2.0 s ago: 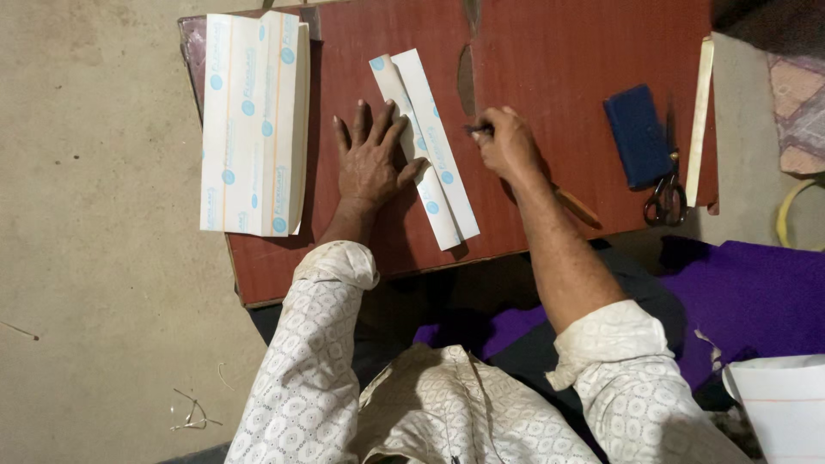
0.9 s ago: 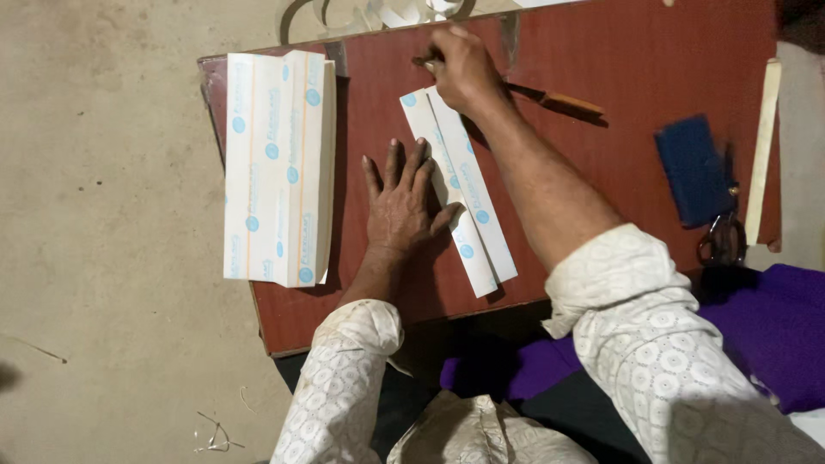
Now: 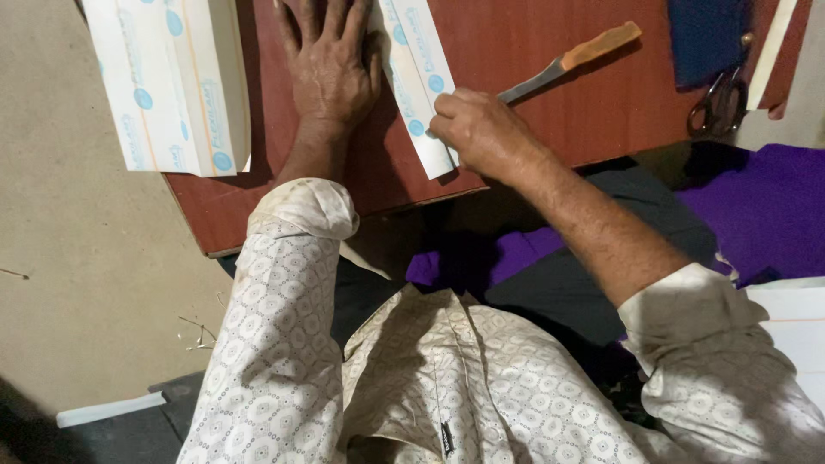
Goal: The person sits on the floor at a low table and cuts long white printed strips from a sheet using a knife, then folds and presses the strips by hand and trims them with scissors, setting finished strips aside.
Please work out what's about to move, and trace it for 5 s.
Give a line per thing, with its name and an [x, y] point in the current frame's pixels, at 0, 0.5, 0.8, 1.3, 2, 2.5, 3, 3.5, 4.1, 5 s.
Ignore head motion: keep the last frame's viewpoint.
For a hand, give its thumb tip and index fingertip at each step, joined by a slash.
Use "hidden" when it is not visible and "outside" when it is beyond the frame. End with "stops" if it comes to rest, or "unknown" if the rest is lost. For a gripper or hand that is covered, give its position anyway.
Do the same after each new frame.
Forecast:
folded white paper strip with blue print: [410, 58] [408, 46] [413, 66] [427, 104] [419, 131] [432, 252] [427, 256] [386, 133] [399, 78] [378, 65]
knife with wooden handle: [536, 81] [577, 161] [572, 150] [558, 92] stops
left hand: [376, 39]/outside [379, 32]/outside [384, 87]/[389, 46] [419, 144]/[394, 75] [420, 181]/[428, 137] [502, 235]/[480, 212] [464, 234]/[452, 220] [353, 82]/[344, 71] [371, 66]/outside [349, 33]/outside
right hand: [448, 131]/[437, 132] [498, 201]/[488, 198] [505, 110]/[506, 112] [462, 98]/[464, 60] [502, 199]/[500, 185] [564, 223]/[555, 208] [550, 185]/[544, 169] [429, 185]/[434, 135] [441, 116]/[447, 78] [409, 151]/[404, 115]

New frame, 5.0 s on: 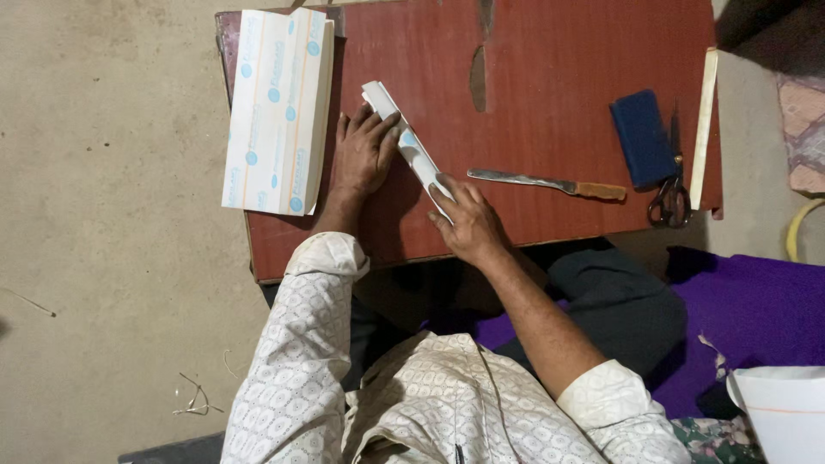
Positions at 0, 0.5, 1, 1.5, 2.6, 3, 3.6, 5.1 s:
left hand: [396, 134]/[396, 114] [409, 149]/[394, 108] [417, 153]/[397, 109] [418, 154]/[393, 109] [420, 160]/[390, 110] stops
right hand: [432, 216]/[431, 189] [424, 208]/[423, 180] [426, 205]/[431, 175] [442, 194]/[432, 171] [442, 194]/[429, 168] [443, 194]/[429, 168] [440, 194]/[428, 169] [487, 257]/[483, 247]

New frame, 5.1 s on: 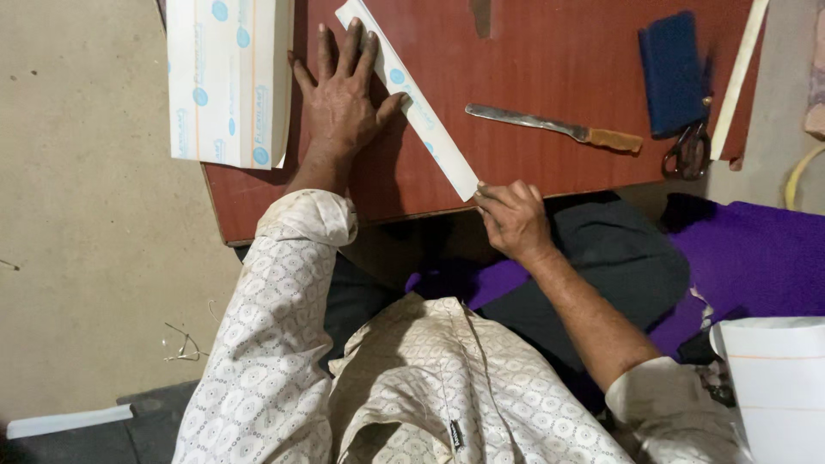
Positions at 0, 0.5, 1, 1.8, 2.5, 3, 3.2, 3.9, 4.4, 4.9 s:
folded white paper strip with blue print: [411, 101] [413, 102] [418, 112] [410, 85] [410, 88] [412, 90] [413, 91] [418, 102] [415, 81] [418, 97]
knife with wooden handle: [554, 125] [554, 125] [554, 125] [554, 126] [541, 131] [540, 131] [517, 107] outside [518, 34] [520, 65]
left hand: [403, 102]/[371, 34] [406, 102]/[373, 34] [412, 106]/[375, 46] [405, 78]/[381, 12] [415, 94]/[396, 46] [414, 96]/[394, 50] [414, 100]/[394, 50] [418, 107]/[399, 65] [416, 91]/[395, 30] [401, 73]/[402, 37]
right hand: [482, 212]/[479, 201] [427, 107]/[444, 90] [378, 41]/[404, 27] [508, 134]/[510, 112] [475, 126]/[474, 116] [470, 115]/[471, 110] [446, 96]/[449, 96] outside [452, 24]/[446, 17] [439, 99]/[436, 99]

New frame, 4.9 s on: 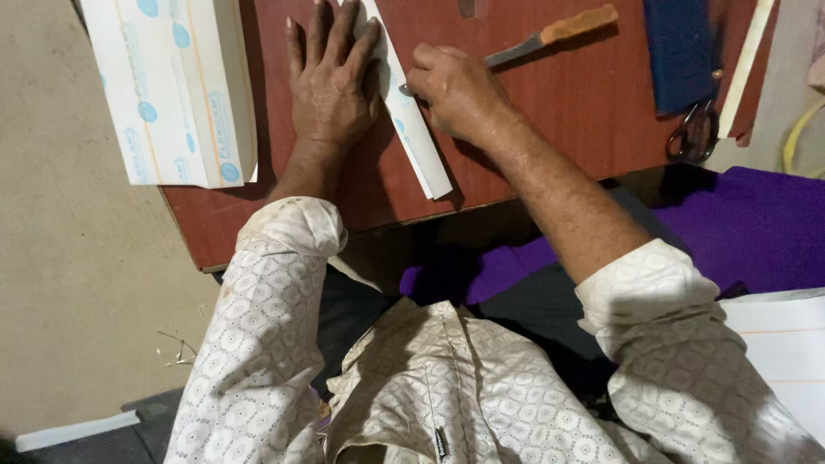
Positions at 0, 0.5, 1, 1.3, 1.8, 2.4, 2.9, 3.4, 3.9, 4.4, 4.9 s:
folded white paper strip with blue print: [397, 88] [397, 89] [383, 81] [391, 125] [399, 145] [402, 207] [384, 203] [420, 291] [403, 252] [381, 253] [373, 250]
knife with wooden handle: [511, 53] [529, 130] [548, 152] [560, 110] stops
left hand: [376, 62]/[374, 20] [369, 65]/[372, 27] [374, 71]/[380, 33] [380, 123]/[388, 86] [407, 176]/[381, 132] [419, 229]/[420, 213] [431, 251]/[431, 236] [409, 320]/[411, 293] [403, 267]/[397, 239] [363, 245]/[373, 251] [409, 267]/[413, 261]
right hand: [420, 89]/[418, 89] [455, 183]/[447, 181] [475, 206]/[466, 203] [490, 149]/[490, 142] [438, 222]/[433, 216] [463, 327]/[477, 283] [484, 285]/[475, 271] [561, 240]/[528, 211] [419, 310]/[410, 261] [486, 291]/[483, 272] [475, 302]/[477, 293]

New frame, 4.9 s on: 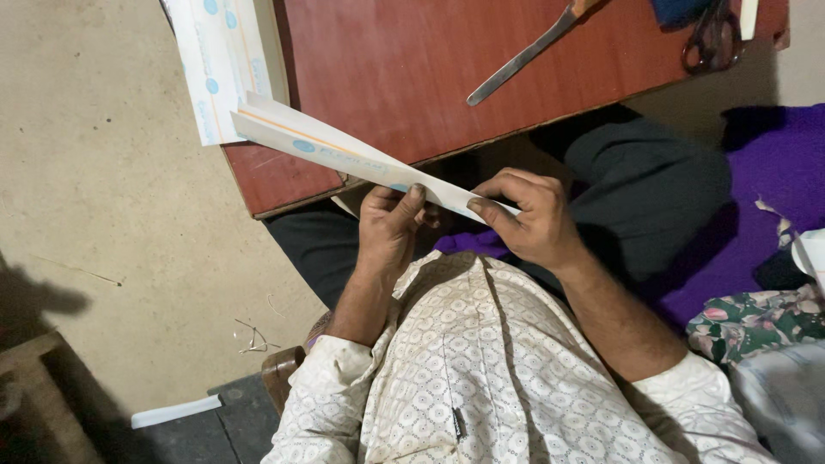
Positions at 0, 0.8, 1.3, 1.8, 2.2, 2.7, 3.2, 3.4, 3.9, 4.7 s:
folded white paper strip with blue print: [380, 168] [413, 191] [402, 186] [341, 250] [335, 245] [344, 237] [356, 194] [352, 184] [365, 176] [377, 169]
black scissors: [715, 26] [715, 26] [715, 26] [715, 26] [715, 26] outside [711, 44] [715, 28] [414, 215] [425, 225]
left hand: [418, 190]/[423, 187] [336, 174]/[342, 171] [306, 168]/[318, 164] [273, 179]/[231, 152] [288, 185]/[260, 154] [314, 208]/[298, 175] [313, 179]/[303, 157] [318, 174]/[302, 139] [342, 175]/[315, 134] [365, 174]/[347, 136]
right hand: [474, 203]/[476, 196] [504, 215]/[508, 208] [595, 125]/[596, 117] [694, 36]/[713, 26] [708, 25]/[727, 17] [676, 59]/[700, 41] [682, 66]/[701, 78] [693, 47]/[691, 59] [469, 261]/[453, 242] [469, 285]/[473, 253]

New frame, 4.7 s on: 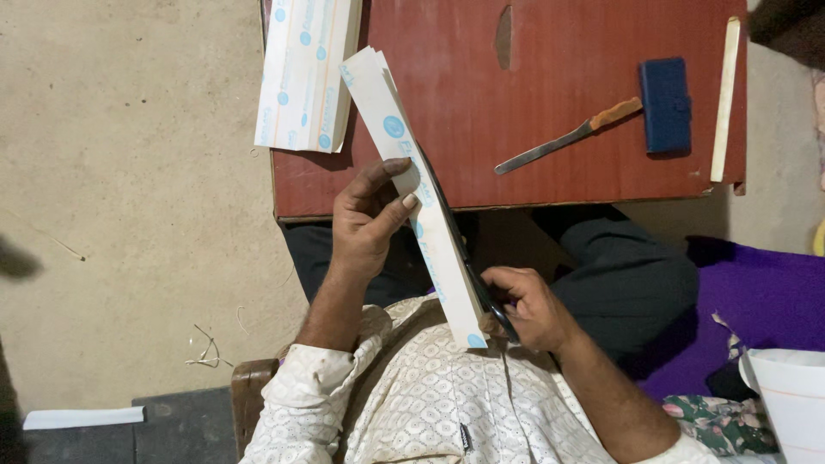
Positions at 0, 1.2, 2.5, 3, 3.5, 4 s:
folded white paper strip with blue print: [421, 200] [435, 214] [440, 228] [445, 228] stops
black scissors: [464, 251] [471, 260] [474, 251] [481, 251] [482, 254] [482, 238]
left hand: [410, 201]/[404, 166] [425, 214]/[422, 179] [410, 143]/[406, 101] [408, 137]/[404, 98] [414, 140]/[407, 101] [420, 138]/[415, 94]
right hand: [477, 322]/[480, 297] [476, 340]/[485, 311] [466, 319]/[475, 301] [486, 317]/[471, 302] [482, 319]/[475, 304] [473, 301]/[475, 289]

